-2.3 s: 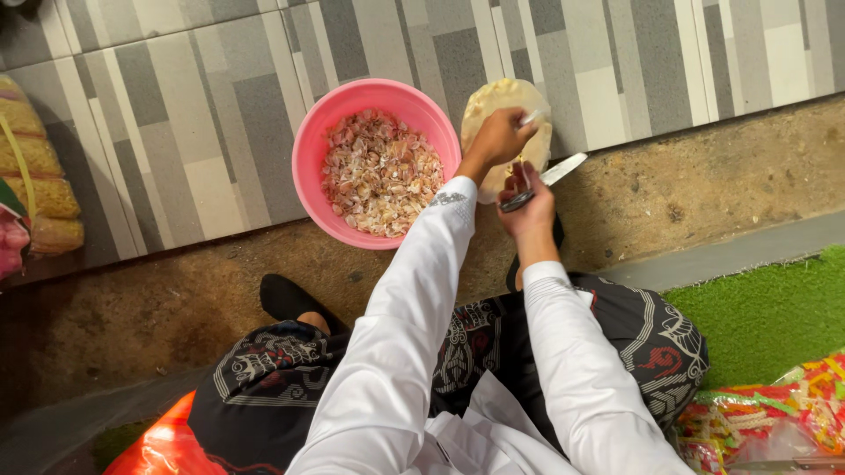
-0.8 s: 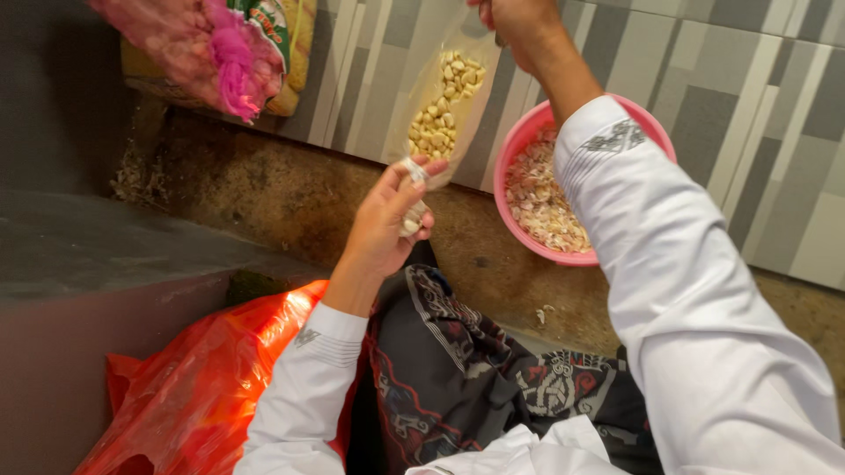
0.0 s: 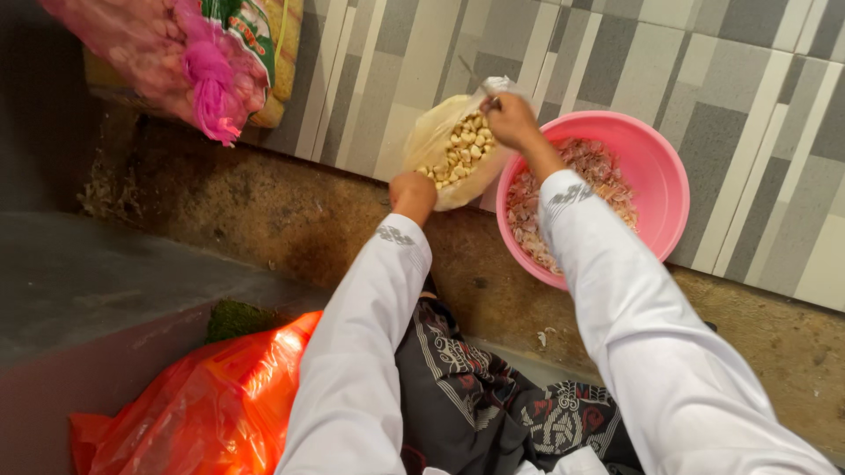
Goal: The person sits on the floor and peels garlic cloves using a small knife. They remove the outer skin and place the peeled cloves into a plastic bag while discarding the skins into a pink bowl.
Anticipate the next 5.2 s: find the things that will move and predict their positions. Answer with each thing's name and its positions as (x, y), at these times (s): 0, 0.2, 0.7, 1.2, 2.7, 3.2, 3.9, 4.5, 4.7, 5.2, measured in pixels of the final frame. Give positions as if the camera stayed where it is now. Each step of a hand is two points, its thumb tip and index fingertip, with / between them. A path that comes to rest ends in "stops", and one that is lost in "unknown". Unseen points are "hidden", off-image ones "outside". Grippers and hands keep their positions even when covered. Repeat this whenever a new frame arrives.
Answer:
small knife with dark handle: (482, 84) (497, 97) (684, 309) (694, 382) (703, 383) (701, 383) (719, 392) stops
clear plastic bag of peeled garlic: (458, 148) (466, 147) (484, 215) stops
partial garlic bulb: (512, 280) (539, 281) (612, 282) (675, 363) (645, 342) (645, 350) (650, 348) (659, 360) (654, 350) (651, 349)
garlic clove: hidden hidden hidden hidden (678, 339) (682, 350) (693, 346) (703, 364) (699, 350) (694, 351)
left hand: (423, 195)/(424, 191) (423, 192)/(426, 192) (628, 301)/(639, 264) (685, 392)/(703, 336) (679, 353)/(688, 319) (681, 361)/(695, 329) (689, 358)/(693, 340) (694, 376)/(705, 355) (692, 363)/(698, 335) (688, 360)/(696, 334)
right hand: (485, 106)/(481, 110) (503, 119)/(495, 125) (672, 337)/(656, 300) (705, 403)/(687, 354) (717, 408)/(703, 354) (718, 416)/(703, 361) (729, 421)/(713, 372) (746, 412)/(714, 363) (738, 422)/(719, 367) (737, 425)/(718, 372)

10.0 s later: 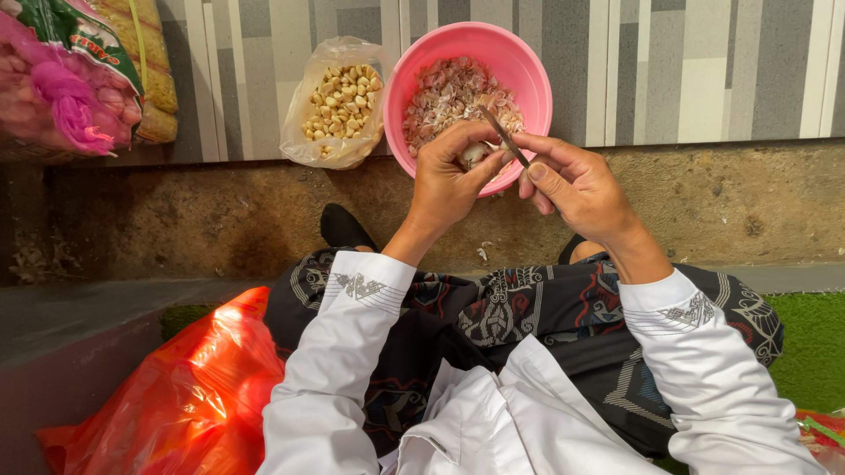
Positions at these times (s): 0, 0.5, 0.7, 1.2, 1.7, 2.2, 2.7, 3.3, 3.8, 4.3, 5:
left hand: (507, 158)/(502, 136) (504, 154)/(497, 135) (505, 153)/(501, 134) (508, 156)/(502, 140) (501, 153)/(501, 141) (498, 143)/(502, 132) (507, 148)/(505, 140) (505, 152)/(507, 141) (504, 150)/(507, 135) (506, 149)/(506, 131) (493, 143)/(491, 138)
right hand: (534, 170)/(514, 142) (532, 169)/(515, 143) (535, 166)/(517, 138) (531, 170)/(512, 146) (535, 166)/(516, 140) (536, 158)/(518, 131) (535, 163)/(517, 138) (536, 165)/(515, 144) (544, 160)/(520, 142) (545, 156)/(521, 140) (529, 167)/(515, 139)

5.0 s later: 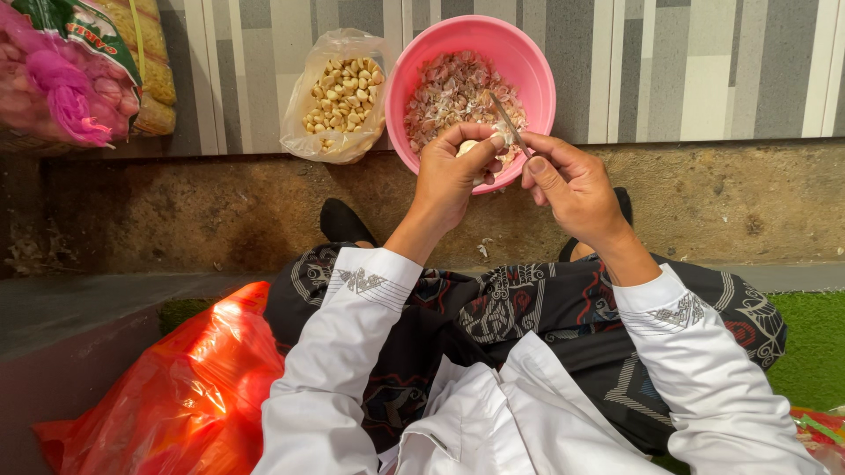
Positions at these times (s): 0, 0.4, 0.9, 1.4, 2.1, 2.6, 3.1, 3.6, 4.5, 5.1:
small knife with dark handle: (520, 142) (511, 160) (513, 156) (516, 149) (516, 149) (526, 133) (508, 169) (511, 179) (515, 145) (510, 136)
partial garlic bulb: (470, 150) (475, 175) (478, 176) (470, 153) (469, 154) (474, 161) (457, 148) (440, 134) (482, 137) (474, 135)
garlic clove: (499, 137) (491, 135) (493, 135) (496, 136) (496, 146) (496, 159) hidden hidden hidden hidden
left hand: (495, 139)/(493, 134) (485, 136)/(487, 143) (492, 138)/(495, 144) (497, 143)/(502, 142) (498, 150)/(503, 147) (499, 160)/(498, 152) (361, 92)/(357, 85) (445, 144)/(447, 103) (507, 144)/(494, 124) (501, 136)/(488, 123)
right hand: (532, 163)/(517, 135) (514, 175)/(512, 133) (516, 175)/(512, 139) (526, 168)/(515, 141) (528, 168)/(516, 144) (541, 153)/(528, 130) (533, 184)/(514, 174) (532, 185)/(519, 186) (530, 154)/(511, 131) (520, 144)/(503, 122)

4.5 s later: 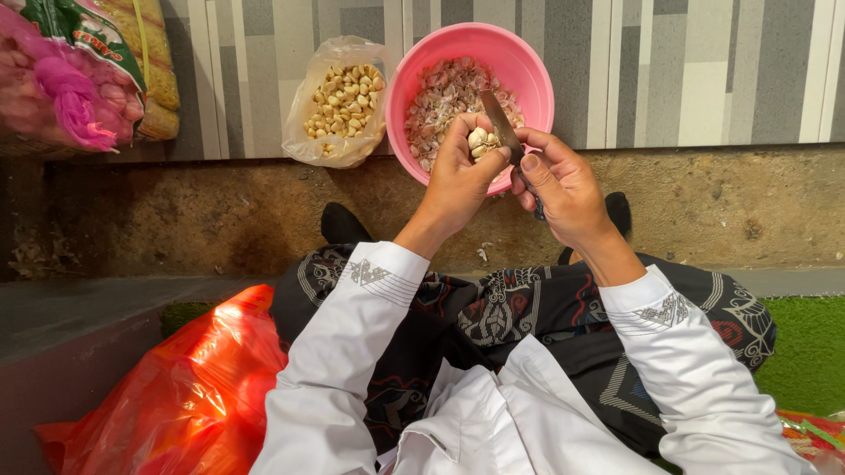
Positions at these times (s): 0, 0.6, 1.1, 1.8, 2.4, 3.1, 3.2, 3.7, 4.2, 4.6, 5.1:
partial garlic bulb: (482, 141) (473, 139) (466, 140) (466, 145) (469, 145) (468, 147) (468, 148) (474, 149) (469, 148) stops
left hand: (506, 148)/(494, 128) (500, 141)/(488, 127) (495, 127)/(488, 130) (490, 126)/(499, 115) (502, 134)/(506, 113) (505, 142)/(504, 121) (507, 143)/(504, 122) (508, 140)/(510, 125) (509, 152)/(506, 129) (498, 138)/(503, 121) (497, 137)/(501, 132)

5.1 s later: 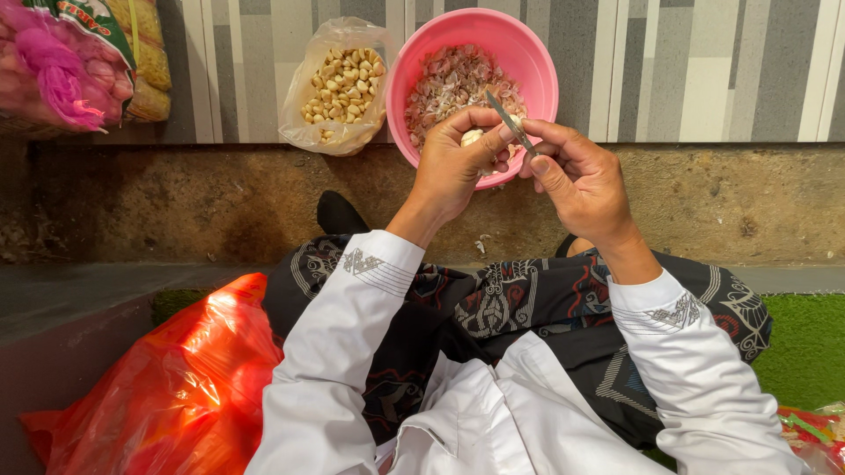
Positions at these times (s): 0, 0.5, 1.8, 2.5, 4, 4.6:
right hand: (532, 163)/(526, 126) (549, 151)/(535, 121) (542, 156)/(529, 126) (533, 158)/(525, 128) (549, 150)/(528, 126) (551, 150)/(531, 125)

